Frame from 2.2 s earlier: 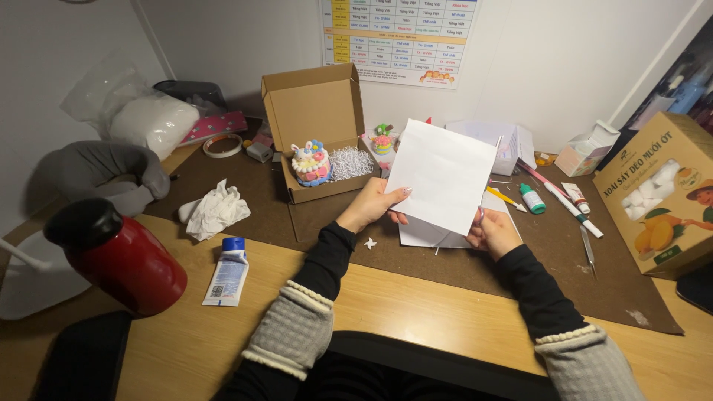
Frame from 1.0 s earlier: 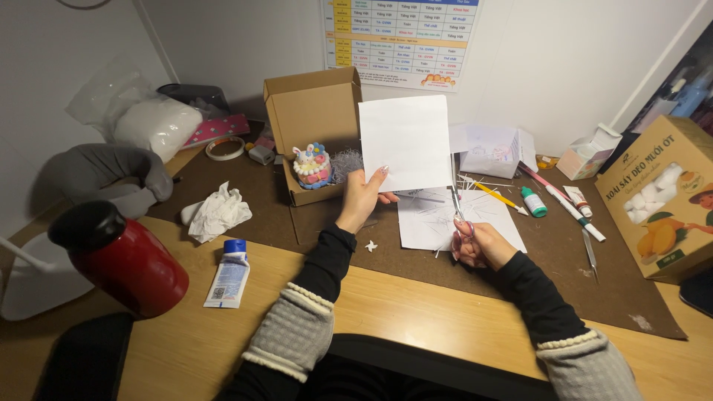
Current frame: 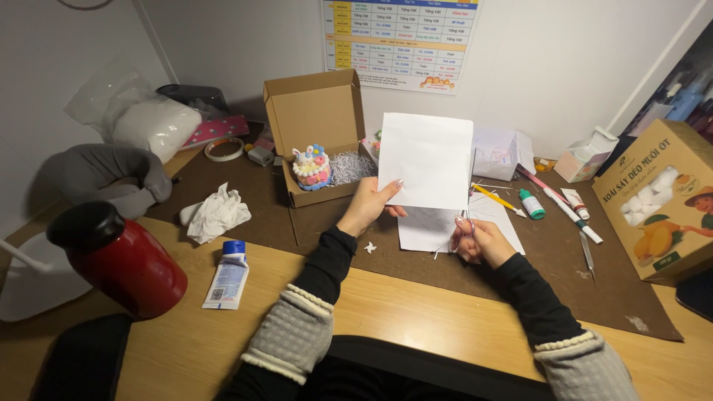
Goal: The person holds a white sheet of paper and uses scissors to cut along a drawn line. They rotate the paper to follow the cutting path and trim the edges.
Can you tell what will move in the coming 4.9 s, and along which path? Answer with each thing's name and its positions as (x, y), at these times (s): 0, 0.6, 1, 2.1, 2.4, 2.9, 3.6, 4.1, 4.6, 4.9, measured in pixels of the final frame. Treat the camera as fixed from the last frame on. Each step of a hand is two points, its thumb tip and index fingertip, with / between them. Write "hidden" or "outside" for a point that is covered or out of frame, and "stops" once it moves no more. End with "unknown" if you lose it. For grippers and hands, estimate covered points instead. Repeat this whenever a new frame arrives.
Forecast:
blank white sheet of paper: (424, 160) (433, 170) (436, 175) (401, 144) (403, 145) (411, 151) (426, 160) (428, 163) (428, 163) (438, 175)
pink-handled metal scissors: (467, 205) (474, 204) (478, 201) (453, 205) (453, 205) (457, 203) (467, 203) (471, 202) (470, 201) (481, 200)
left hand: (404, 179)/(404, 191) (410, 186)/(409, 199) (412, 191)/(409, 204) (383, 166)/(387, 179) (383, 166)/(387, 179) (390, 171)/(392, 182) (404, 178)/(404, 191) (405, 180)/(405, 192) (406, 179)/(406, 192) (413, 190)/(411, 203)
right hand: (455, 216)/(453, 239) (465, 215)/(459, 233) (469, 213)/(464, 229) (450, 222)/(450, 249) (450, 224)/(450, 249) (450, 223)/(452, 246) (452, 222)/(456, 239) (457, 219)/(459, 234) (456, 218)/(458, 236) (467, 213)/(466, 227)

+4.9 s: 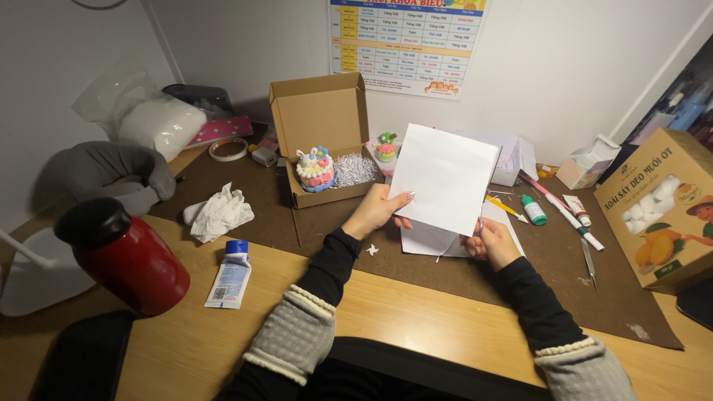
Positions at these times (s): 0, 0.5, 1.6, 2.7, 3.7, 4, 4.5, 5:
blank white sheet of paper: (442, 179) (433, 168) (406, 147) (427, 163) (443, 180) (443, 180) (440, 177) (437, 176)
pink-handled metal scissors: (483, 205) (484, 201) (457, 208) (468, 207) (482, 206) (482, 206) (483, 204) (486, 201)
left hand: (416, 193)/(414, 206) (408, 186)/(408, 198) (387, 169)/(391, 181) (406, 180)/(407, 193) (416, 194)/(414, 206) (415, 193)/(412, 206) stops
right hand: (470, 217)/(468, 232) (471, 214)/(469, 233) (456, 226)/(454, 252) (457, 222)/(457, 242) (470, 219)/(465, 233) (469, 220)/(465, 233) (474, 215)/(462, 231) (480, 220)/(456, 225)

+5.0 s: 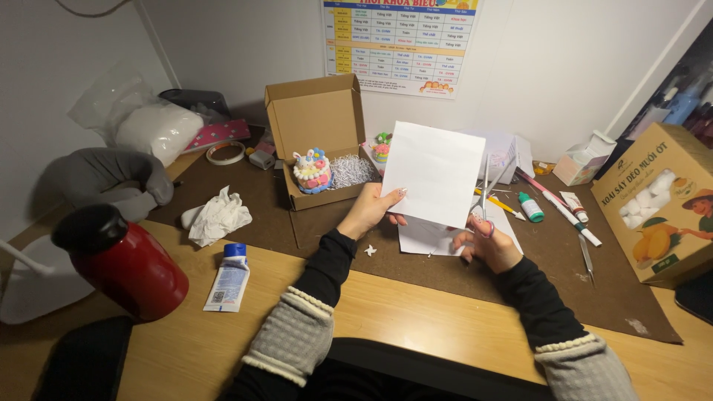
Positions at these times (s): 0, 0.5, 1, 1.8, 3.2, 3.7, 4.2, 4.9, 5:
blank white sheet of paper: (432, 175) (436, 177) (421, 161) (403, 148) (399, 145) (401, 146) (407, 148) (410, 149) (414, 153)
pink-handled metal scissors: (482, 199) (479, 200) (474, 197) (456, 208) stops
left hand: (407, 190)/(407, 202) (410, 192)/(409, 205) (400, 181)/(403, 193) (385, 169)/(389, 182) (384, 167)/(387, 180) (385, 167)/(389, 180) (389, 169)/(392, 182) (393, 170)/(396, 184) (396, 172)/(399, 186)
right hand: (476, 218)/(453, 224) (469, 208)/(461, 232) (469, 211)/(459, 234) (454, 224)/(454, 249) stops

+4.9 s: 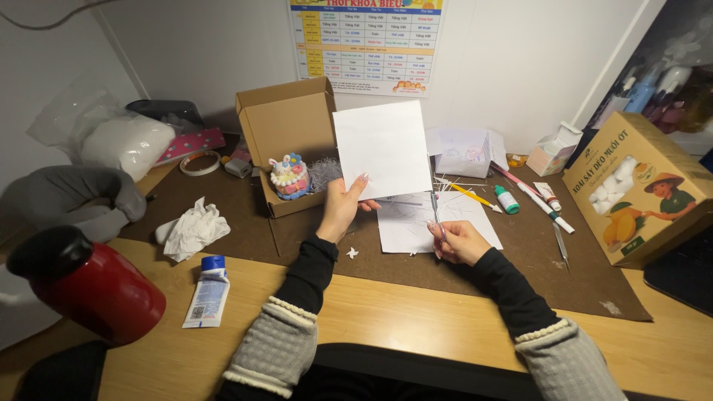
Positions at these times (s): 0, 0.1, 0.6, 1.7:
blank white sheet of paper: (382, 150) (387, 153) (398, 161) (416, 180)
pink-handled metal scissors: (435, 205) (436, 204) (444, 203) (457, 202)
left hand: (367, 172)/(371, 185) (370, 174)/(374, 187) (381, 180)/(382, 194) (392, 195)/(390, 209)
right hand: (429, 224)/(435, 246) (430, 222)/(435, 244) (434, 217)/(435, 236) (445, 215)/(442, 229)

